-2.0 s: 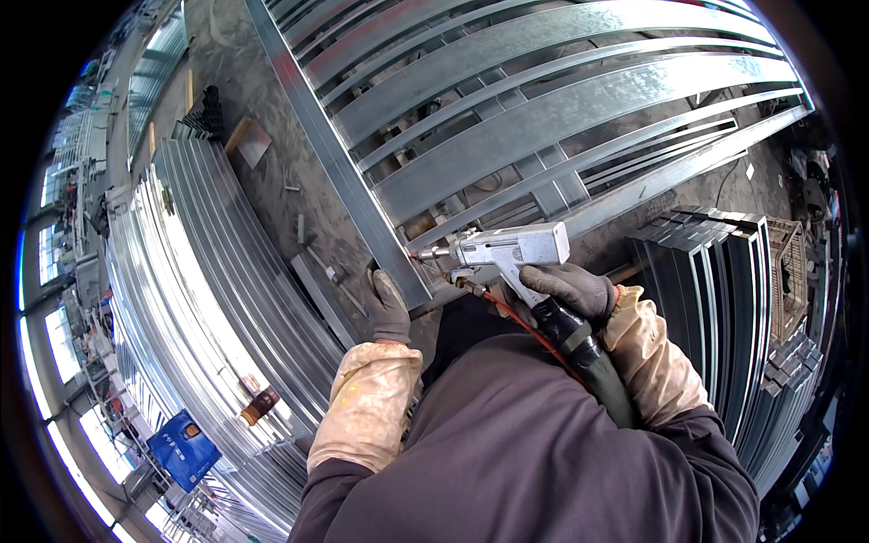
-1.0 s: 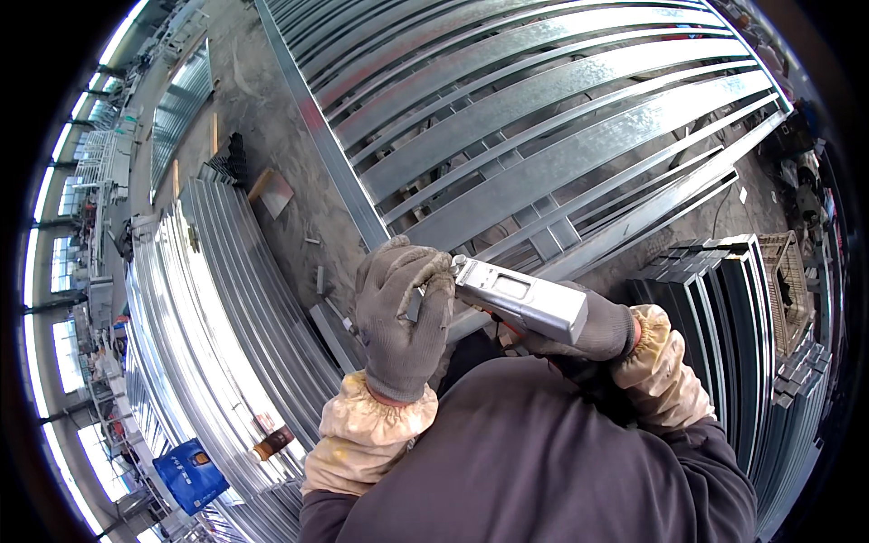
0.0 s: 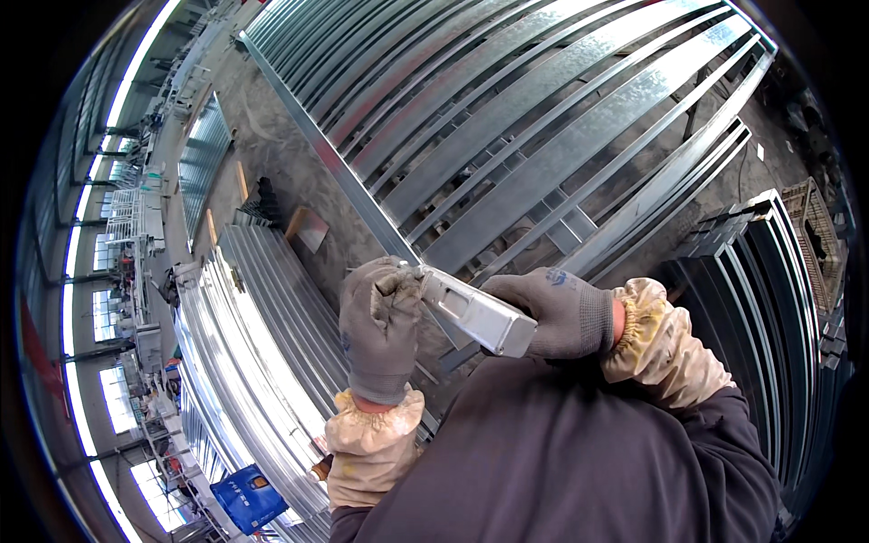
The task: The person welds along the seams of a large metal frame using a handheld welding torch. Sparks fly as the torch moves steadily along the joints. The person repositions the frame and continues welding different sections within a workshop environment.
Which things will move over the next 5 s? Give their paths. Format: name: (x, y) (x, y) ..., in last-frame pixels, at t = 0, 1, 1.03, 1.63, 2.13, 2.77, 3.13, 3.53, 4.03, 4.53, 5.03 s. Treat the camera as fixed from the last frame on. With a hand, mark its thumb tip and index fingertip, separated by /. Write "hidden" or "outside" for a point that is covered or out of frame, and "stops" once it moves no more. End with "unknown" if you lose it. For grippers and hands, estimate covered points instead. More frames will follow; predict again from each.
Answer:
silver handheld welding torch with hose: (471, 311) (470, 305) (471, 302) (477, 284) (475, 290) (493, 304) (511, 319) (500, 246) (405, 241) (271, 330) (272, 423)
left hand: (415, 288)/(403, 275) (425, 277)/(415, 276) (427, 274)/(417, 274) (438, 242)/(425, 251) (435, 258)/(433, 259) (442, 269)/(431, 279) (447, 294)/(437, 291) (452, 325)/(436, 304) (519, 351)/(499, 310) (393, 395)/(381, 380) (342, 451)/(336, 449)
right hand: (498, 341)/(481, 304) (494, 336)/(484, 299) (493, 335)/(485, 298) (496, 322)/(493, 286) (492, 328)/(493, 292) (514, 339)/(500, 302) (532, 352)/(504, 314) (540, 282)/(498, 249) (458, 278)/(410, 255) (275, 384)/(277, 369) (427, 320)/(420, 295)

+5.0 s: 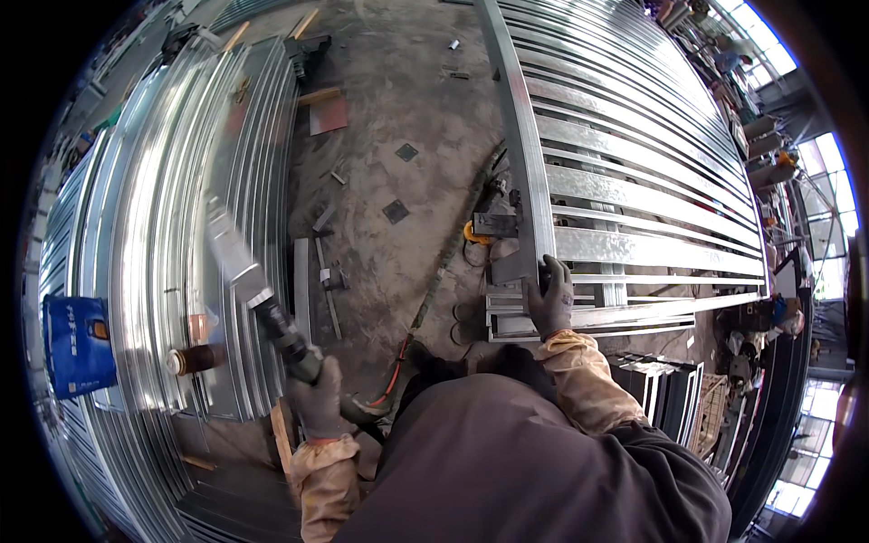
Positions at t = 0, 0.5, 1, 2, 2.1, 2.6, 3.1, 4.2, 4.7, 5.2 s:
silver handheld welding torch with hose: (236, 258) (163, 323) (106, 202) (190, 154) (192, 152) (192, 153) (192, 177) (199, 178) stops
left hand: (327, 360)/(316, 353) (278, 389)/(269, 384) (198, 301)/(191, 294) (207, 206)/(205, 210) (209, 201)/(210, 206) (211, 194)/(217, 195) (213, 215)/(212, 219) (256, 255)/(251, 253) (295, 280)/(292, 277) (299, 245)/(296, 240)
right hand: (531, 278)/(547, 255) (527, 277)/(542, 254) (532, 278)/(542, 255) (536, 269)/(555, 264) (533, 276)/(550, 273) (468, 307)/(483, 303) (421, 264)/(440, 262) (518, 203)/(542, 196) (516, 192)/(539, 180) (517, 190)/(537, 178)

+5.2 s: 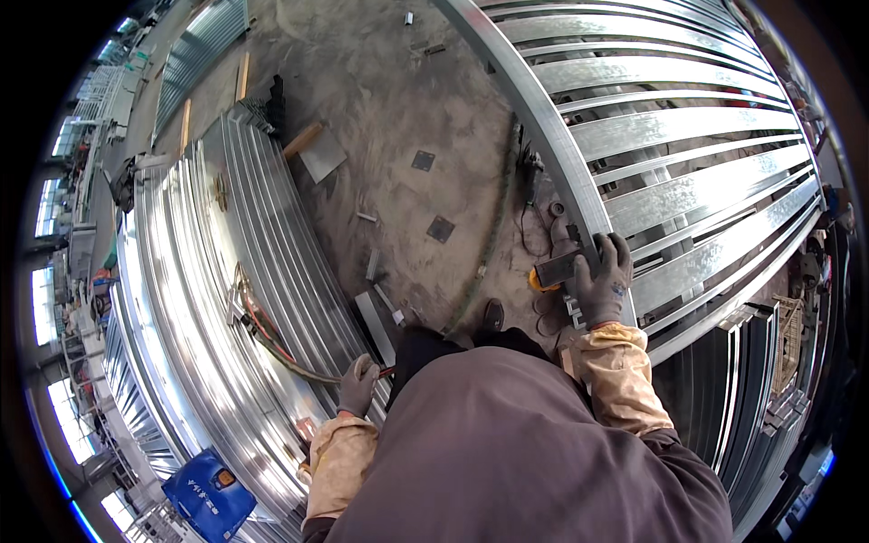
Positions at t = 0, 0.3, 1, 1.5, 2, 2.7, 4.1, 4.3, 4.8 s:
left hand: (375, 369)/(369, 358) (354, 392)/(348, 387) (284, 262)/(287, 259) (293, 304)/(290, 298) (301, 242)/(302, 239) (286, 207)/(290, 213) (353, 171)/(357, 174) (355, 160)/(359, 165) (449, 173)/(449, 184)
right hand: (584, 261)/(603, 238) (577, 216)/(597, 194) (584, 203)/(616, 185) (555, 155)/(584, 131) (533, 108)/(557, 85) (417, 214)/(429, 212) (451, 342)/(451, 344) (406, 348)/(407, 347) (437, 260)/(440, 254)

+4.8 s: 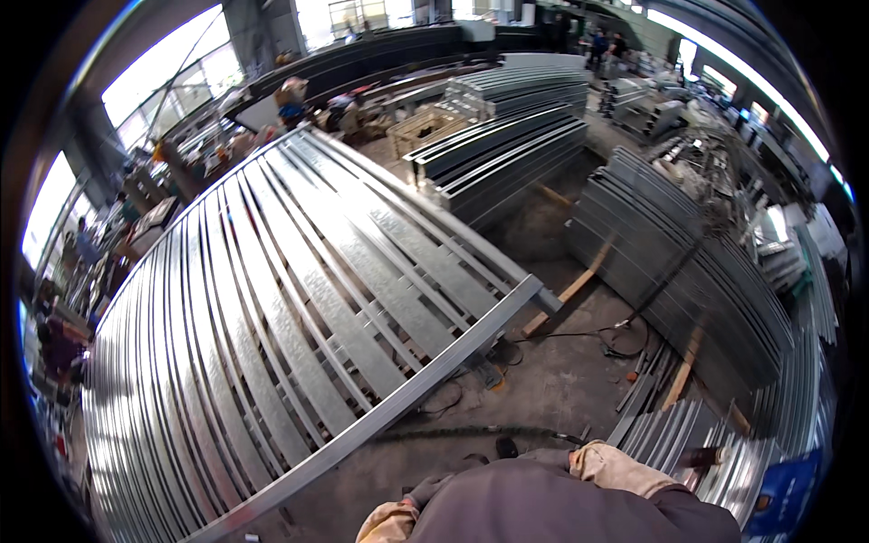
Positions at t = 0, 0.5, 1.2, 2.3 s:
left hand: (450, 480)/(456, 478) (448, 469)/(452, 471) (450, 465)/(451, 465) (581, 375)/(579, 374)
right hand: (520, 463)/(513, 464) (506, 471)/(500, 470) (517, 454)/(513, 459) (609, 375)/(599, 378)

